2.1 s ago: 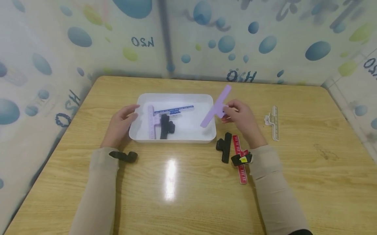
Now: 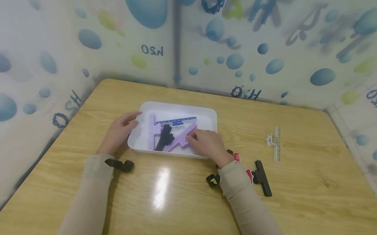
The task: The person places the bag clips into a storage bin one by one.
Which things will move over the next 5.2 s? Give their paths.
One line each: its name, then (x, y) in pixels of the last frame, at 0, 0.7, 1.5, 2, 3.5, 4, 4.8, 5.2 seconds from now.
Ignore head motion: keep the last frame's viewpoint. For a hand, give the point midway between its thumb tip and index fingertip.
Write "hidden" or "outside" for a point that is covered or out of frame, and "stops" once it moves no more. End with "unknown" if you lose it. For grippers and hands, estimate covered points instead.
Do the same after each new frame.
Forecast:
clear yellowish bag clip: (276, 143) (276, 143) (276, 143) (276, 143) (275, 144) (271, 142) (263, 141) (259, 140)
right hand: (186, 141) (184, 138) (182, 139) (188, 132) (272, 131) (263, 135) (258, 132) (257, 131)

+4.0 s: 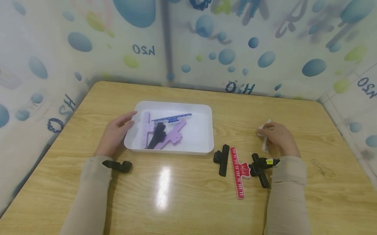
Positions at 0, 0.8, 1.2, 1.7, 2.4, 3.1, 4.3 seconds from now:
clear yellowish bag clip: (266, 135) (258, 134) (254, 133) (251, 134) (249, 136) (249, 137) (245, 131)
right hand: (258, 129) (253, 126) (252, 125) (248, 126) (247, 129) (246, 130) (248, 127)

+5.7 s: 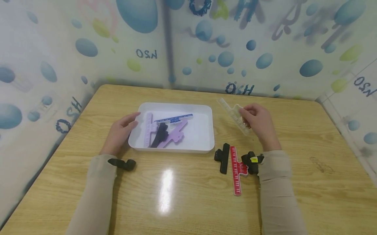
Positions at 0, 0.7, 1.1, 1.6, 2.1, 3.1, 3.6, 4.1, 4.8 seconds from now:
clear yellowish bag clip: (235, 116) (216, 116) (210, 120) (199, 122) (195, 129) (193, 132) (189, 132) stops
right hand: (237, 110) (221, 110) (212, 111) (200, 118) (193, 127) (189, 135) stops

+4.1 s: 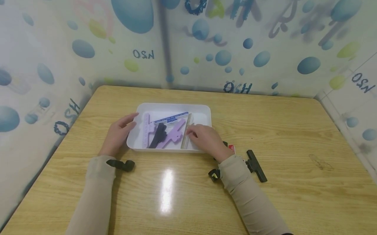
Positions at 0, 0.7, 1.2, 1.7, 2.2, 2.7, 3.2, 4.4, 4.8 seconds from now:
black bag clip: (221, 153) (221, 153) (221, 153) (221, 153) (221, 153) (220, 158) (222, 160) (215, 163) (213, 163)
right hand: (185, 135) (185, 135) (195, 127) (207, 128) (214, 139) (210, 150) (211, 151) (214, 156) (214, 156)

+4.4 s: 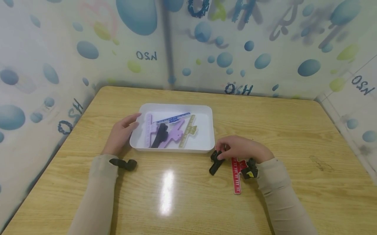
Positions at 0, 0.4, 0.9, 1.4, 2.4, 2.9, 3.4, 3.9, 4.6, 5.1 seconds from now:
black bag clip: (217, 161) (215, 162) (212, 155) (210, 136) (198, 116) (192, 115) (192, 119) (192, 122) (189, 123) (189, 123)
right hand: (215, 156) (215, 156) (212, 150) (212, 133) (201, 114) (195, 115) (195, 116) (193, 118) stops

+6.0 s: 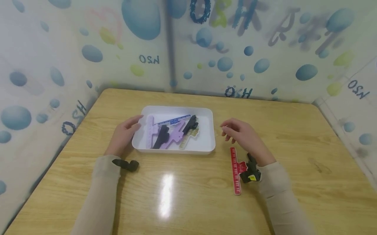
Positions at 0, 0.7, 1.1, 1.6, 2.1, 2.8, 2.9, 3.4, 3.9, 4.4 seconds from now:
red bag clip: (237, 170) (237, 170) (237, 170) (237, 170) (232, 165) (229, 157) (228, 157) (229, 156) (229, 147) (228, 137)
right hand: (218, 127) (230, 145) (235, 153) (228, 156) (224, 152) (225, 145) (224, 146) (223, 145) (227, 142) (228, 134)

